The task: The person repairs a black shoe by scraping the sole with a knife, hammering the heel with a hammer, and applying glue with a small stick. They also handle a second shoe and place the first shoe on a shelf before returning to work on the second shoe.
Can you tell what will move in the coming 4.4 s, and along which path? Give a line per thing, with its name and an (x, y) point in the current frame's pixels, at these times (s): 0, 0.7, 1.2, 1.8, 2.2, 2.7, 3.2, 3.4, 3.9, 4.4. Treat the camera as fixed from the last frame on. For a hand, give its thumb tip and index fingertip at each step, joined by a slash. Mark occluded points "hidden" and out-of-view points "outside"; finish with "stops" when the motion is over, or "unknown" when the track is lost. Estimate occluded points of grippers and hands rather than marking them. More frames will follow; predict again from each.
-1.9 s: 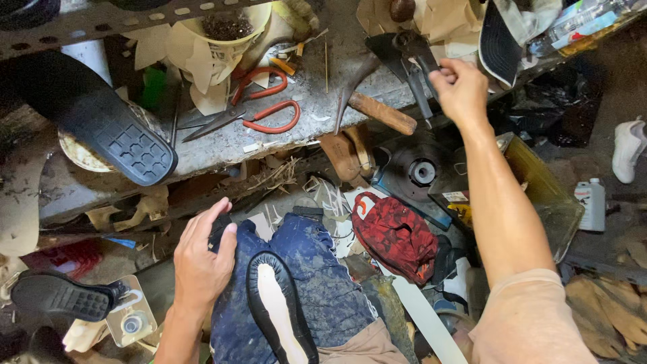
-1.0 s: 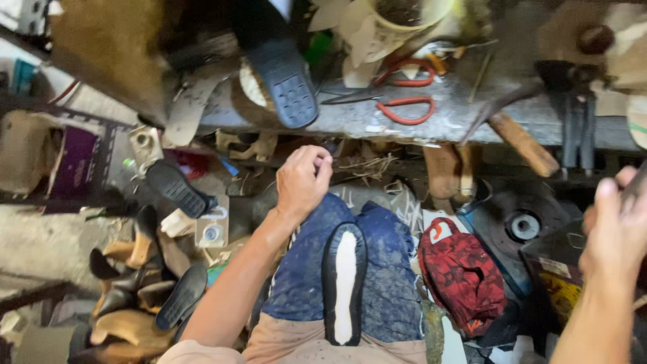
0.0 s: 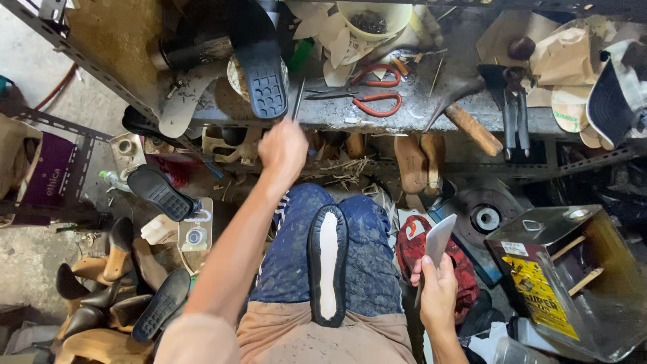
flat steel cobbler's knife: (436, 250) (418, 300) (374, 315) outside (360, 343) outside outside (359, 331) (418, 273) (395, 265)
thin metal sharpening file: (298, 102) (329, 300) (329, 354) (325, 326) (335, 338) (334, 328) (332, 320) (326, 326) (218, 100) hidden
left hand: (293, 138)/(288, 131) (298, 317)/(302, 322) outside/(289, 362) (292, 347)/(294, 339) (300, 355)/(289, 358) (301, 345)/(293, 346) (299, 337)/(295, 338) (283, 337)/(288, 338) (220, 111)/(231, 121) (231, 119)/(221, 106)
right hand: (426, 257)/(425, 261) (412, 308)/(413, 308) (361, 349)/(354, 336) outside (368, 363)/outside outside outside (365, 337)/(379, 341) (412, 280)/(410, 288) (390, 271)/(389, 275)

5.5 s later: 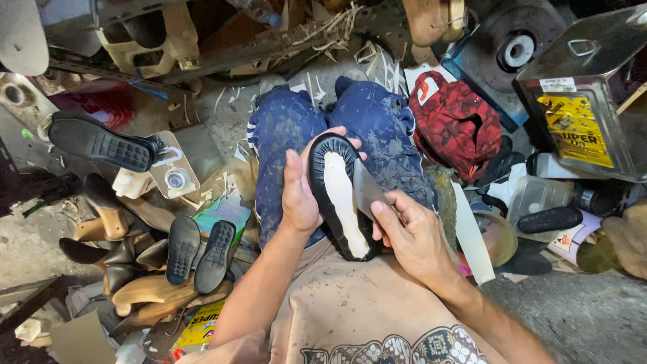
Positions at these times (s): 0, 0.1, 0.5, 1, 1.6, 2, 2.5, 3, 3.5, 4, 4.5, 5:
flat steel cobbler's knife: (371, 196) (370, 194) (371, 193) (370, 170) (368, 173) (366, 153) (367, 155) (360, 145) (344, 142) (456, 155) (329, 230) (325, 222)
left hand: (289, 152)/(343, 128) (287, 153)/(345, 128) (287, 151)/(345, 131) (289, 156)/(344, 129) (293, 157)/(348, 130) (299, 158)/(347, 131) (296, 161)/(352, 134) (290, 159)/(355, 137) (280, 156)/(351, 136) (260, 170)/(309, 154) (254, 185)/(299, 154) (262, 180)/(305, 150)
right hand: (377, 203)/(372, 218) (375, 205)/(370, 219) (376, 204)/(376, 221) (380, 183)/(376, 200) (375, 186)/(383, 208) (374, 167)/(384, 188) (377, 163)/(390, 173) (375, 153)/(390, 147) (362, 150)/(383, 143) (452, 171)/(448, 149) (345, 253)/(334, 227) (340, 242)/(328, 218)

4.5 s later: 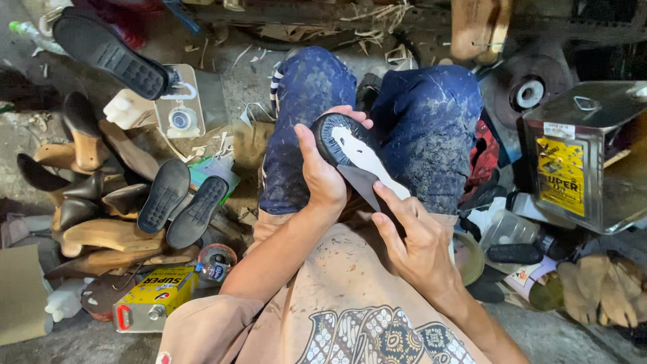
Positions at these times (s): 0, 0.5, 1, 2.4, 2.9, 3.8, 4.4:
black shoe on a wooden last with white insole: (359, 162) (360, 158) (359, 162) (328, 160) (336, 164) (364, 174) (369, 166)
flat steel cobbler's knife: (366, 188) (364, 179) (345, 173) (356, 150) (368, 164) (401, 161) (401, 138)
left hand: (297, 127)/(349, 110) (303, 126)/(354, 109) (300, 129)/(352, 110) (280, 141)/(331, 117) (287, 137)/(336, 119) (386, 211)/(348, 147) (390, 203)/(351, 147)
right hand: (376, 214)/(372, 186) (374, 202)/(368, 176) (357, 196)/(351, 169) (349, 150)/(348, 152) (342, 177)/(348, 179) (403, 173)/(397, 181) (403, 151)/(405, 168)

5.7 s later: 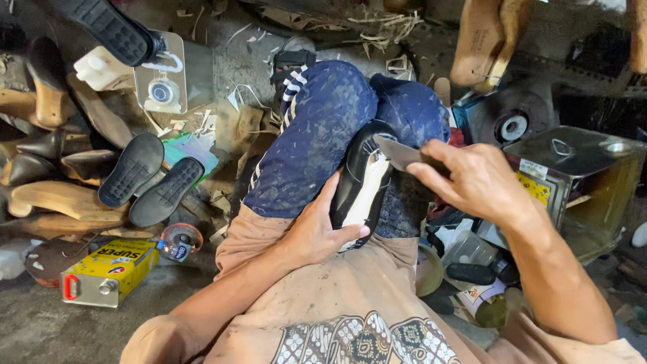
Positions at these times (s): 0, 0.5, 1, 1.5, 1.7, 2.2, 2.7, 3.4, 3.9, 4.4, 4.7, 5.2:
black shoe on a wooden last with white insole: (364, 184) (366, 179) (364, 186) (366, 184) (363, 186) (364, 181) (367, 192) (353, 200) (353, 194) (352, 193) (352, 202) (373, 172)
flat steel cobbler's knife: (406, 157) (399, 144) (373, 132) (391, 149) (368, 143) (395, 174) (495, 146) (389, 160) (390, 179) (393, 182) (596, 89) outside
left hand: (373, 228)/(348, 159) (370, 225)/(347, 163) (366, 228)/(347, 167) (363, 229)/(345, 168) (362, 230)/(343, 170) (360, 229)/(345, 165) (371, 227)/(348, 164) (341, 237)/(337, 178) (338, 233)/(335, 176) (343, 226)/(337, 172) (344, 229)/(340, 171) (361, 201)/(368, 137)
right hand: (414, 162)/(424, 157) (409, 158)/(426, 153) (392, 149)/(415, 144) (404, 156)/(423, 144) (388, 153)/(408, 138) (417, 178)/(434, 167) (499, 159)/(486, 166) (399, 162)/(413, 154) (401, 181)/(417, 173) (394, 177)/(394, 162) (528, 119)/(582, 87) outside

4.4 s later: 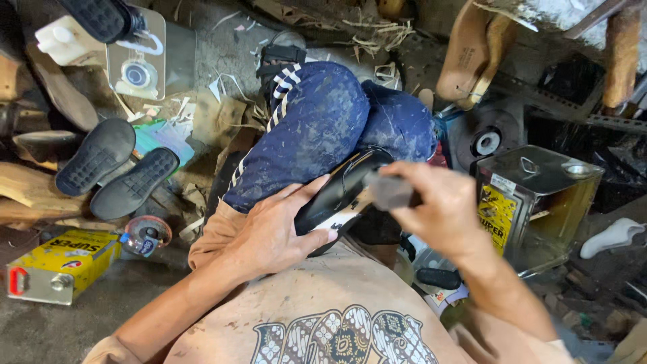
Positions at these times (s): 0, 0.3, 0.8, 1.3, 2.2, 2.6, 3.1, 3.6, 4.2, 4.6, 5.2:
black shoe on a wooden last with white insole: (342, 197) (342, 206) (367, 179) (350, 164) (352, 167) (354, 168) (354, 167) (359, 163) (338, 184) (364, 191) (366, 189)
flat steel cobbler's knife: (390, 191) (566, 115) outside outside stops
cobbler's hammer with wooden handle: (620, 53) (620, 53) (620, 53) (632, 106) (505, 242) (466, 213) (489, 229) (500, 251) (469, 226) (463, 228) (413, 221)
left hand: (331, 231)/(327, 174) (332, 234)/(332, 174) (353, 207)/(366, 142) (370, 190)/(374, 133) (373, 194)/(371, 137) (367, 195)/(372, 137) (377, 195)/(373, 138) (377, 191)/(372, 134) (365, 164)/(341, 77) (391, 181)/(398, 127) (397, 187)/(408, 120)
right hand: (386, 185)/(389, 169) (521, 138)/(574, 114) outside (594, 96)/(574, 117) (448, 217)/(457, 203) (460, 211)/(441, 171) (494, 230)/(464, 197) (443, 230)/(432, 244) (448, 229)/(446, 218) (447, 229)/(434, 238) (404, 207)/(409, 203)

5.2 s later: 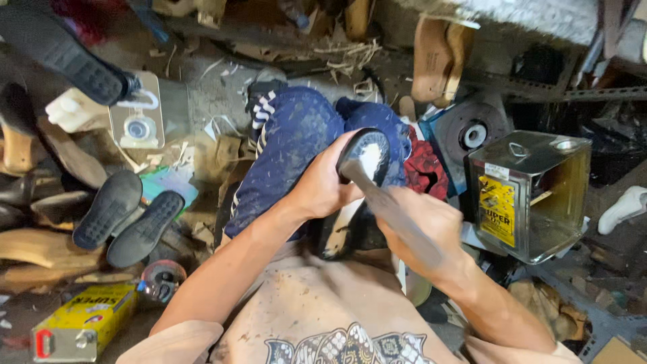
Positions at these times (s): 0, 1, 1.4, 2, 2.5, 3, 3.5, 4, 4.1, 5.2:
black shoe on a wooden last with white insole: (350, 194) (352, 192) (349, 199) (380, 221) (434, 186) (400, 193) (373, 190) (400, 192) (400, 192) (296, 217)
cobbler's hammer with wooden handle: (394, 214) (514, 175) (561, 80) (540, 30) stops
black rubber sole: outside outside outside outside outside (309, 197) (322, 207) (309, 213) (309, 213) (277, 199)
left hand: (377, 187)/(375, 128) (371, 187)/(371, 136) (367, 189)/(367, 135) (385, 184)/(412, 91) (311, 0)/outside (303, 238)/(282, 198) (347, 243)/(352, 241) (313, 188)/(301, 178) (310, 187)/(297, 180) (279, 246)/(246, 139)
right hand: (382, 202)/(387, 198) (454, 180)/(449, 211) (536, 72)/(543, 60) (406, 245)/(358, 232) (467, 213)/(405, 198) (440, 218)/(378, 202) (417, 215)/(369, 206) (436, 224)/(379, 204) (435, 227)/(379, 205) (310, 254)/(335, 209)

